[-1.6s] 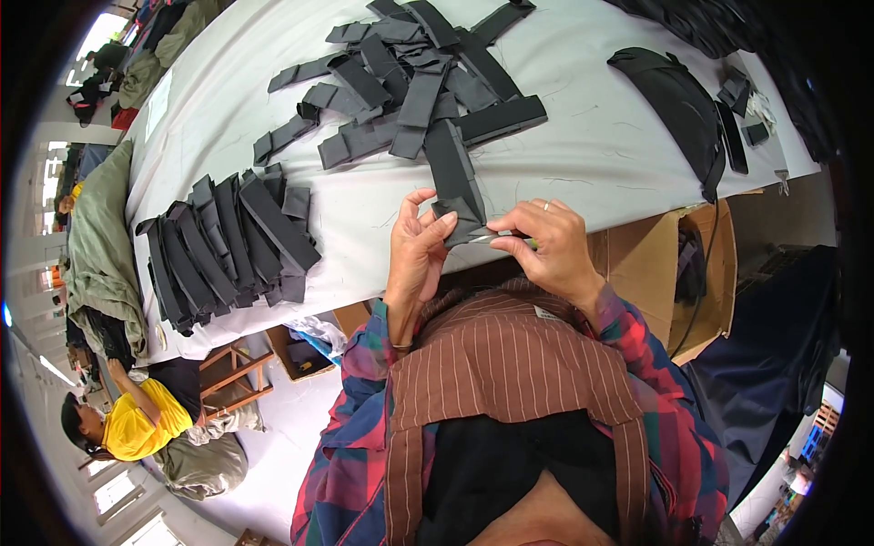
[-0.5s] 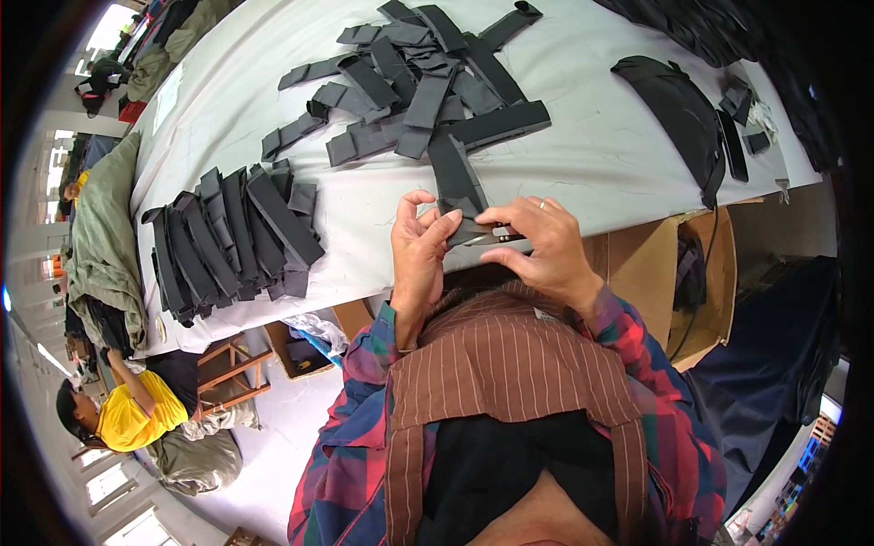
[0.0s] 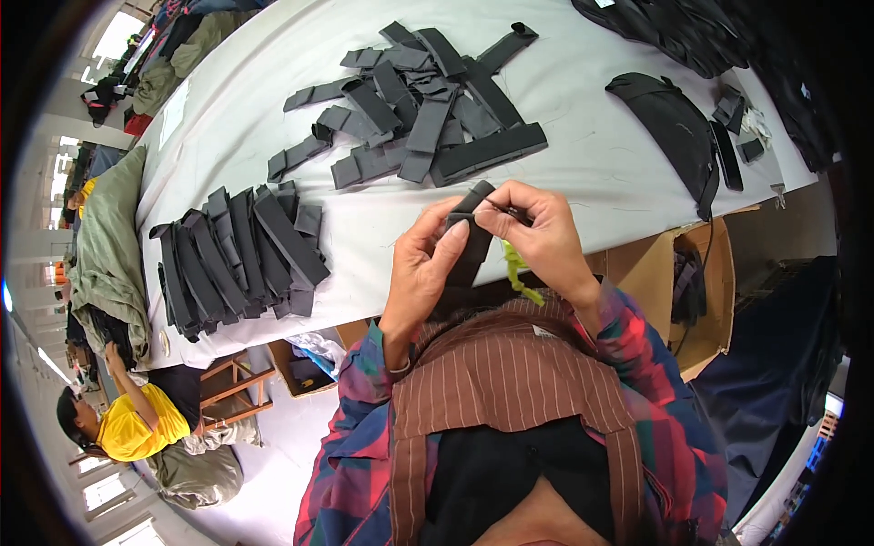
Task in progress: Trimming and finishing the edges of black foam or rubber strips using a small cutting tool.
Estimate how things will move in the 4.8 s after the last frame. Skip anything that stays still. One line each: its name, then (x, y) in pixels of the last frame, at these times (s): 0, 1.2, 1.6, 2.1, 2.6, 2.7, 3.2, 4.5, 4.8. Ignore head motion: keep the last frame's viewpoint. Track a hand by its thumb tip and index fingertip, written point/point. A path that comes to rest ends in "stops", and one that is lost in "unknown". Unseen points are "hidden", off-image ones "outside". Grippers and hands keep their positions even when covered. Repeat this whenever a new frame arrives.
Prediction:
black fabric strap: (468, 243) (452, 277) stops
thread snips with yellow-green ribbon: (511, 213) (489, 204) (468, 218) (468, 217) (472, 219) (471, 220) (468, 221) (485, 220) (487, 221)
left hand: (470, 231)/(469, 204) (416, 224)/(453, 224) (412, 228)/(446, 223) (417, 228)/(443, 223) (420, 229)/(440, 226) (419, 229)/(440, 227) (420, 230)/(435, 228) (420, 225)/(447, 222) (419, 225)/(446, 223)
right hand: (481, 211)/(485, 216) (478, 218)/(475, 196) (472, 226)/(459, 204) (473, 221)/(463, 204) (475, 223)/(464, 211) (475, 224)/(464, 212) (472, 224)/(467, 215) (493, 222)/(486, 209) (492, 226)/(485, 213)

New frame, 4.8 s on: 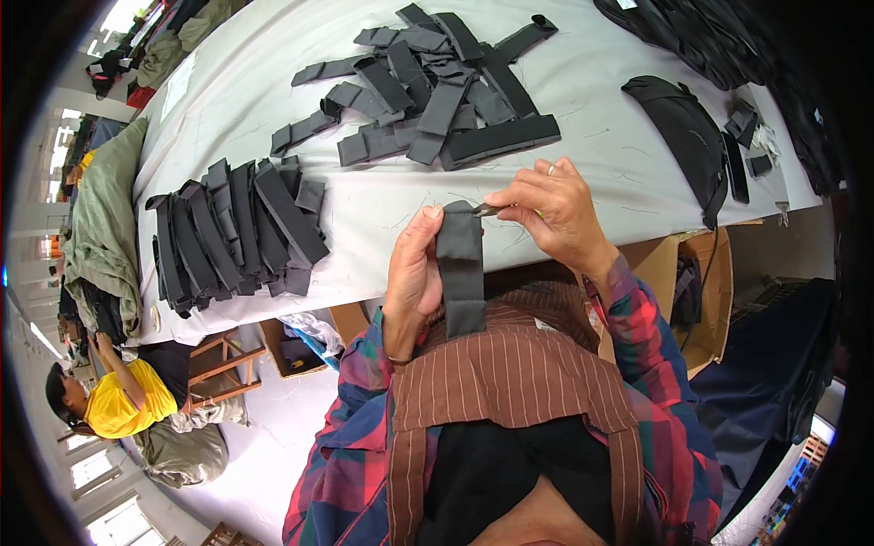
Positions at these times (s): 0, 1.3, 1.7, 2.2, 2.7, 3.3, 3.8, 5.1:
black fabric strap: (462, 266) (463, 270) (470, 269) (451, 236) (429, 203) (430, 222) (421, 228) (417, 213)
thread snips with yellow-green ribbon: (497, 209) (491, 216) (505, 226) (527, 207) (524, 218) (486, 285) (495, 254) (455, 212)
left hand: (425, 209)/(453, 209) (430, 215)/(453, 218) (448, 225)/(459, 215) (437, 266)/(440, 215) (426, 233)/(399, 202) (397, 206)/(409, 194) (409, 231)/(392, 179) (438, 237)/(393, 175)
right hand: (501, 215)/(496, 201) (498, 220)/(493, 210) (478, 235)/(480, 219) (509, 225)/(498, 224) (492, 231)/(478, 220) (495, 265)/(468, 257) (507, 251)/(489, 245) (467, 220)/(468, 217)

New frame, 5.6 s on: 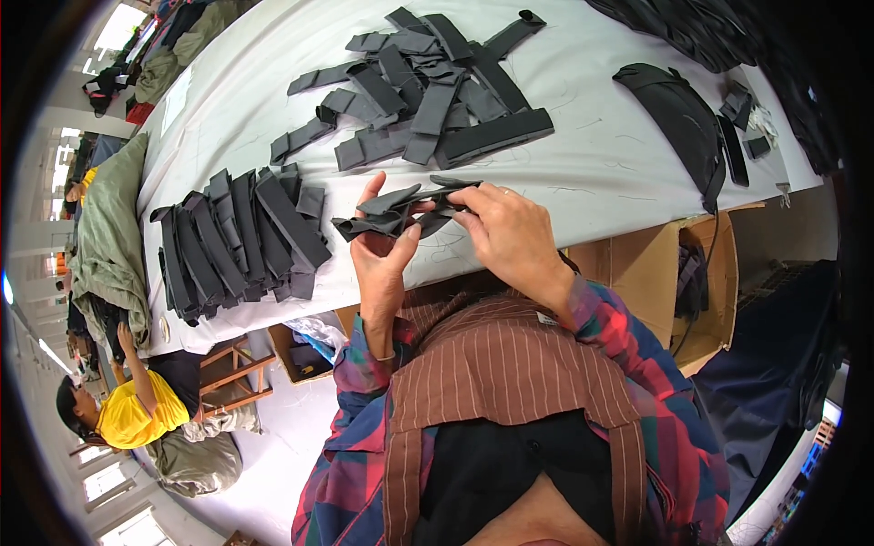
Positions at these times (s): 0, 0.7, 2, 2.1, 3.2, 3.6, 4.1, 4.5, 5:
black fabric strap: (407, 210) (408, 213) (443, 242) (444, 244) (455, 257) (458, 262) (458, 262) (460, 263) (463, 267)
thread snips with yellow-green ribbon: (440, 206) (484, 201) (473, 198) (471, 196) (453, 217) (458, 226) (463, 210) (462, 193) (463, 201)
left hand: (420, 226)/(383, 175) (406, 223)/(378, 179) (420, 218)/(407, 182) (423, 219)/(410, 181) (443, 237)/(421, 189) (448, 246)/(431, 196) (450, 246)/(440, 202) (456, 251)/(447, 208) (456, 251)/(451, 216)
right hand: (463, 215)/(461, 202) (474, 216)/(471, 189) (467, 208)/(463, 185) (470, 204)/(465, 185) (463, 223)/(454, 207) (468, 225)/(460, 216) (469, 215)/(465, 201) (472, 197)/(467, 185) (477, 204)/(464, 191)

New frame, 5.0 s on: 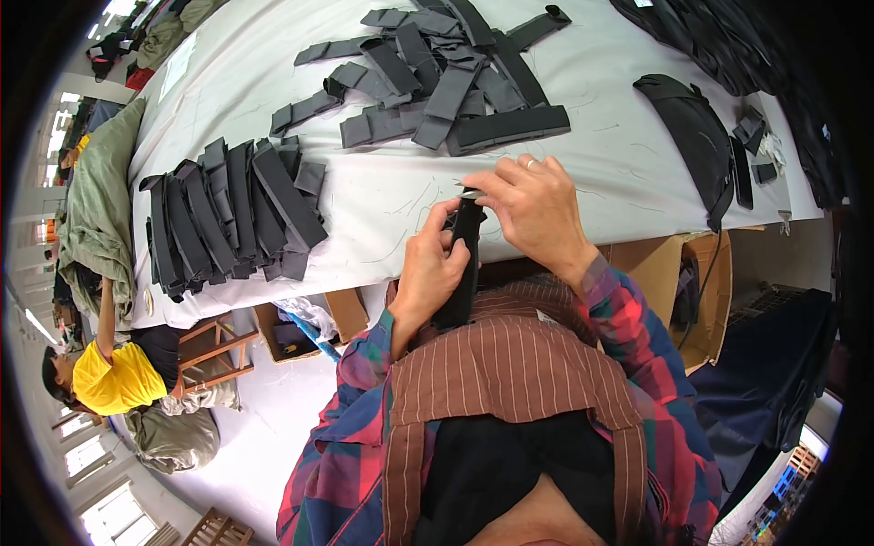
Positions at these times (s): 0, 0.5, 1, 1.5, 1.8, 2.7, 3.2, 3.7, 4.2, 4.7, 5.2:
black fabric strap: (466, 259) (453, 247) (450, 241) (445, 254) (440, 245) (446, 233) (444, 230) (452, 228) (447, 234) (450, 231) (443, 232)
thread snips with yellow-green ribbon: (474, 191) (495, 185) (503, 186) hidden hidden (475, 228) (461, 243) (468, 214) (484, 210) (464, 224) (491, 208)
left hand: (459, 242)/(458, 205) (449, 239)/(454, 203) (445, 236)/(452, 201) (425, 204)/(447, 201) (433, 204)/(441, 192) (443, 220)/(438, 182) (440, 219)/(436, 183) (450, 237)/(449, 190) (444, 236)/(448, 214) (467, 239)/(455, 200) (451, 239)/(448, 203)
right hand: (489, 196)/(477, 181) (501, 194)/(467, 185) (505, 198)/(474, 189) (482, 218)/(458, 204) (479, 230)/(451, 214) (476, 235)/(471, 222) (471, 247)/(466, 237) (468, 220)/(467, 209) (476, 220)/(473, 207) (472, 232)/(466, 217) (488, 218)/(483, 205)

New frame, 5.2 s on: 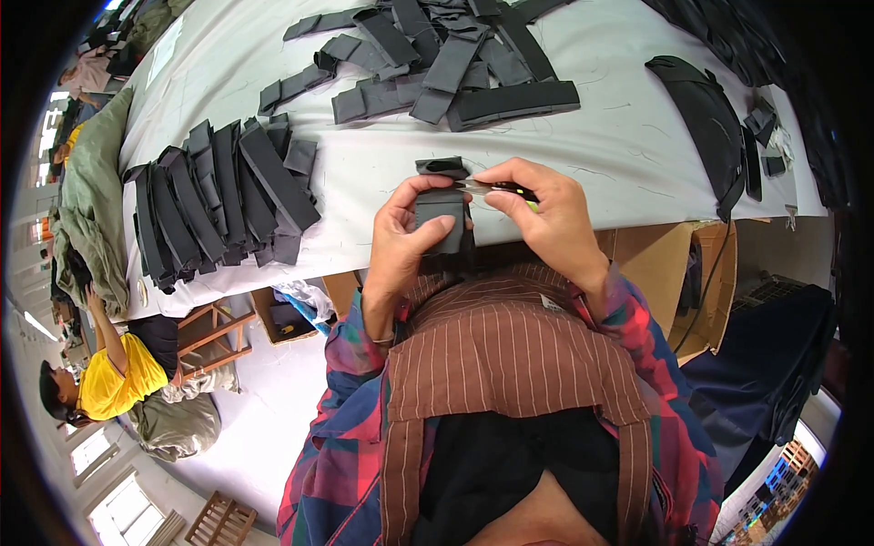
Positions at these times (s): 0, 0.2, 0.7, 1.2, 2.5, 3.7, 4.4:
black fabric strap: (444, 213) (441, 213) (444, 211) (448, 213) (463, 191) (485, 218) (482, 226)
thread snips with yellow-green ribbon: (496, 188) (504, 199) (496, 199) (496, 170) (503, 145) (510, 174) (500, 177)
left hand: (452, 221)/(449, 182) (439, 219)/(440, 178) (446, 220)/(447, 178) (455, 222)/(452, 179) (449, 180)/(460, 207) (472, 197)/(459, 223) (471, 200)/(449, 225)
right hand: (493, 199)/(487, 186) (503, 204)/(494, 190) (493, 204)/(488, 190) (481, 183)/(486, 168) (486, 150)/(497, 152) (490, 181)/(501, 182) (487, 186)/(495, 189)

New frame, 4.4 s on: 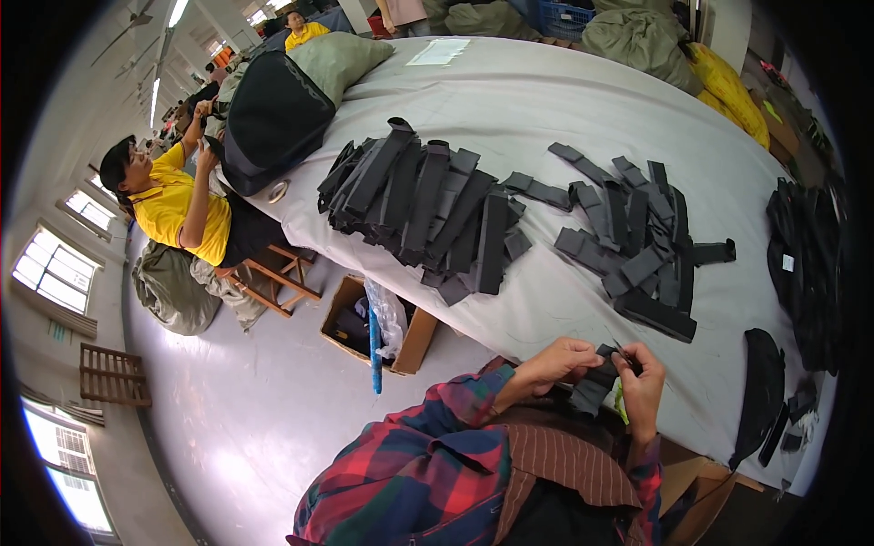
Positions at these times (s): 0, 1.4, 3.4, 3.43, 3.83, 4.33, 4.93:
right hand: (615, 357)/(619, 362) (616, 368)/(619, 354) (605, 345)/(602, 350) (604, 344)/(602, 350) (603, 344)/(602, 352) (603, 345)/(603, 346) (602, 348)/(601, 354)

